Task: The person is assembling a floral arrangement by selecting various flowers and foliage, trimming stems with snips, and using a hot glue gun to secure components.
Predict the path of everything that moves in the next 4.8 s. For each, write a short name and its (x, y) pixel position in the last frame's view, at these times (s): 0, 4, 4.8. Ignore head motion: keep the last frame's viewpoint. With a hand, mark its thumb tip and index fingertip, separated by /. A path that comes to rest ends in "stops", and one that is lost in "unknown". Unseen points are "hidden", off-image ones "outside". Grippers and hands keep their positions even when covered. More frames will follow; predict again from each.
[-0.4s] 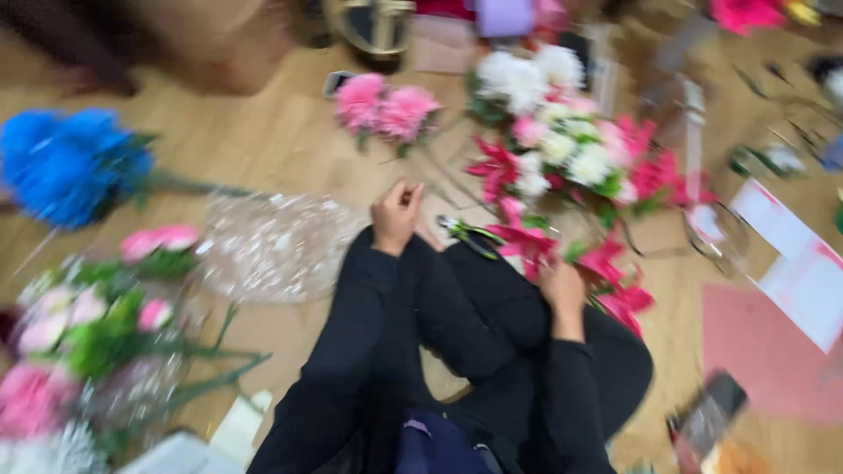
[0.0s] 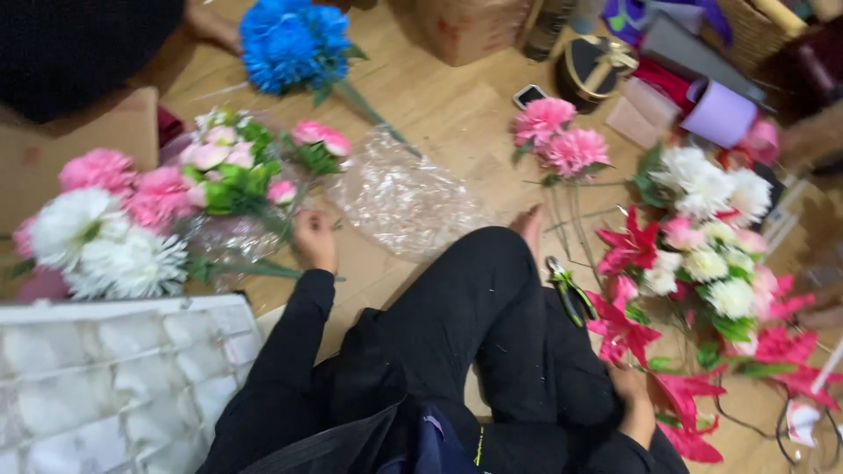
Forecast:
bright pink rose bunch: (319, 142) (140, 180) (176, 221)
left hand: (327, 213)/(330, 217) (262, 235)/(260, 222) (281, 238)/(268, 262)

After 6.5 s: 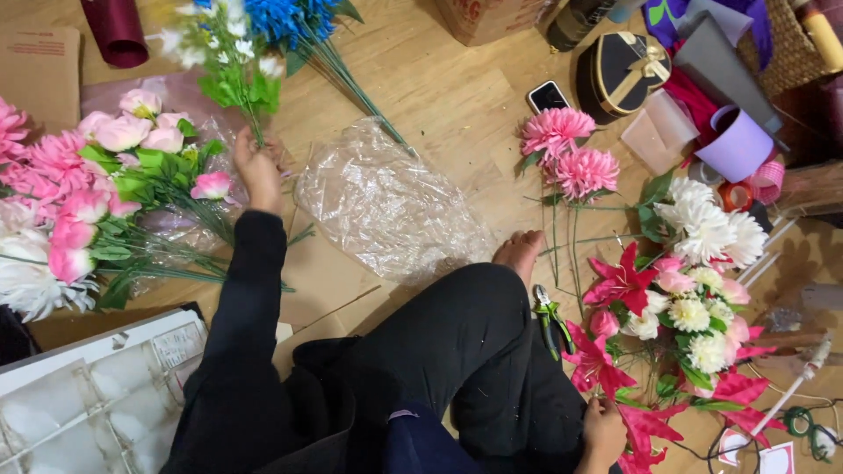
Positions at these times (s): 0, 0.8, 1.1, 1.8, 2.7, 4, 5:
white and yellow daisy bunch: (234, 59) (680, 288) (701, 346) (675, 328) (697, 361) (670, 317) (663, 325)
left hand: (266, 157)/(246, 126) (626, 342)/(634, 335) (660, 400)/(669, 395) (638, 377)/(643, 353) (635, 391)/(646, 387) (642, 401)/(650, 388) (617, 377)/(606, 388)
right hand: (596, 403)/(594, 404) (629, 380)/(631, 364) (667, 405)/(688, 407) (662, 413)/(673, 415) (711, 443)/(692, 441) (652, 417)/(662, 403) (662, 403)/(668, 400)

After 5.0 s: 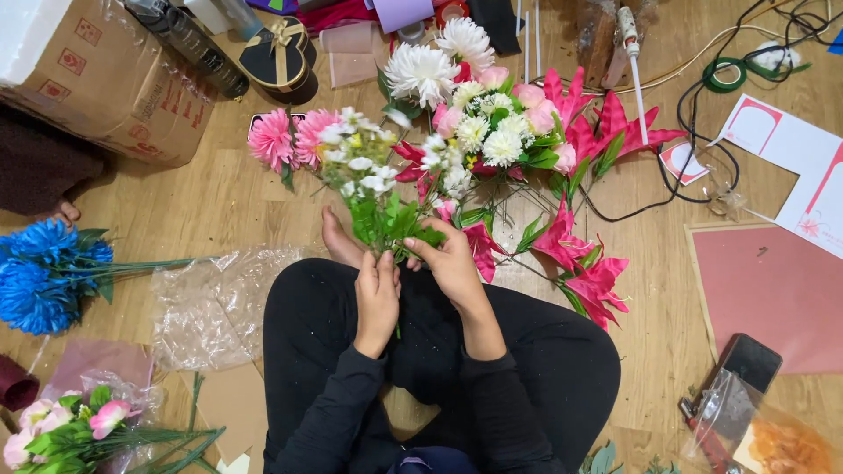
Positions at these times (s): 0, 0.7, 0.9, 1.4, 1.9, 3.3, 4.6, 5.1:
white and yellow daisy bunch: (379, 184) (320, 207) (317, 203) (356, 254) (343, 229) (80, 412) (69, 392) (90, 423)
clear plastic flower sleeve: (217, 309) (217, 309) (217, 309) (217, 309) (217, 309) (217, 309) (180, 350) (39, 407)
crumpled clear plastic wrap: (128, 428) (128, 428) (128, 428) (128, 428) (128, 428) (128, 428) outside outside
left hand: (385, 255)/(394, 269) (366, 256)/(358, 238) (371, 254)/(366, 234) (395, 246)/(394, 247) (392, 262)/(389, 260) (97, 445)/(54, 471) (130, 410)/(127, 405) outside
right hand: (405, 240)/(410, 233) (376, 262)/(377, 254) (384, 251)/(380, 240) (412, 242)/(407, 228) (409, 244)/(409, 231) (395, 289)/(405, 276) (404, 282)/(412, 276) (400, 281)/(409, 277)

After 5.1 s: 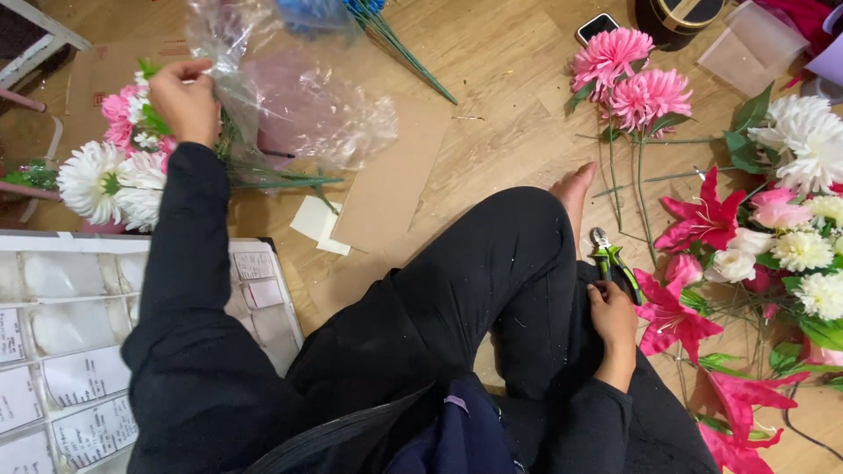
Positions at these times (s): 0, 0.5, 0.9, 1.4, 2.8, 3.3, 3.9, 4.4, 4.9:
clear plastic flower sleeve: (316, 112) (342, 62) (518, 203) (522, 200) (580, 190) (585, 188) (590, 189) (587, 188) (584, 195)
crumpled clear plastic wrap: (237, 86) (250, 70) (567, 223) (567, 228) (638, 245) (627, 245) (626, 250) stops
pale pink rose bunch: (256, 113) (298, 127) (395, 138) (407, 125) (238, 86) stops
left hand: (204, 82)/(210, 65) (274, 32)/(275, 12) (506, 294)/(514, 296) (453, 200)/(436, 194) (318, 186)/(295, 178) (306, 180)/(301, 180) (313, 184)/(311, 179) (307, 177)/(310, 166) (342, 178)/(327, 164)
right hand: (591, 285)/(592, 286) (606, 273)/(623, 257) (495, 285)/(525, 262) (520, 283)/(528, 254) (592, 283)/(618, 263) (586, 280)/(613, 263) stops

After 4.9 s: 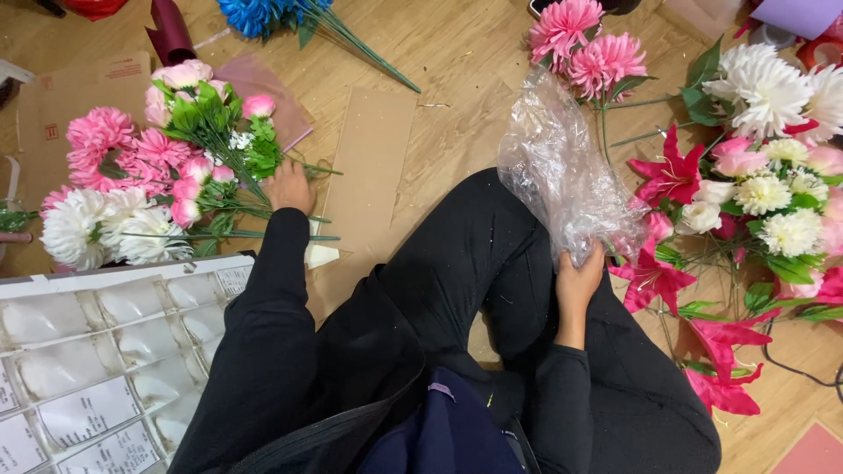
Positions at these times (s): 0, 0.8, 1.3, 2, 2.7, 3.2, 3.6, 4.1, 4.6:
clear plastic flower sleeve: (556, 169) (569, 215) (562, 295) (550, 301) (531, 277) outside outside outside outside
crumpled clear plastic wrap: (603, 224) (606, 273) (616, 376) (578, 382) (595, 378) outside outside outside outside
left hand: (315, 182)/(298, 170) (331, 184)/(320, 177) (335, 172)/(329, 174) (332, 177)/(324, 186) (551, 379)/(560, 369) (628, 338)/(639, 342) (602, 233)/(607, 235) (592, 236)/(598, 237) (590, 241)/(595, 242)
right hand: (562, 251)/(589, 235) (561, 294)/(590, 284) (561, 393)/(599, 402) (531, 401)/(560, 407) (550, 359)/(611, 362) outside unknown

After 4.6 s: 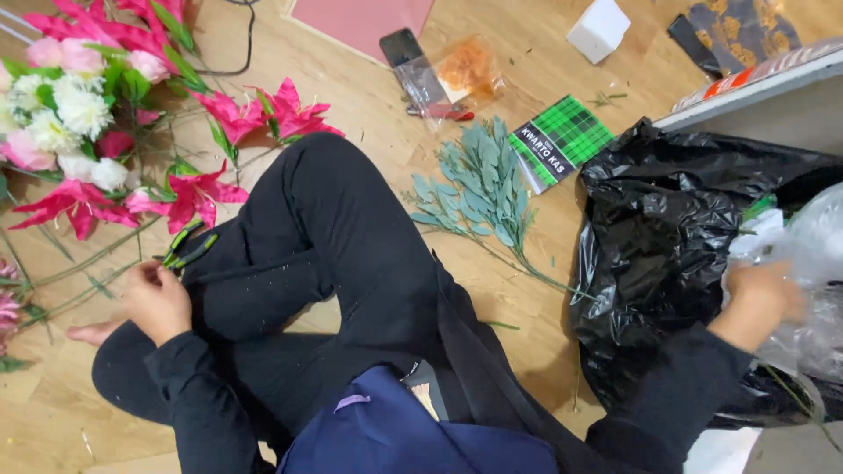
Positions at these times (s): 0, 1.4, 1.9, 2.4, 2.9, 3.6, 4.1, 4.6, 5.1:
gray-green leafy branch: (477, 187) (340, 120) (376, 195) (326, 229) (244, 333) (255, 312) stops
white rose with leafy stem: hidden hidden hidden hidden hidden outside outside (234, 429) (245, 334)
left hand: (156, 272)/(157, 265) (264, 286)/(280, 280) (266, 303)/(280, 298) (214, 344)/(221, 339) outside outside outside (191, 429)/(206, 391) outside
right hand: (749, 261)/(769, 270) (342, 226)/(343, 210) (362, 166)/(361, 177) (313, 246)/(314, 256) (185, 391)/(188, 398) (212, 300)/(214, 309) (220, 304)/(222, 312) (203, 364)/(140, 349) (267, 332)/(267, 334)

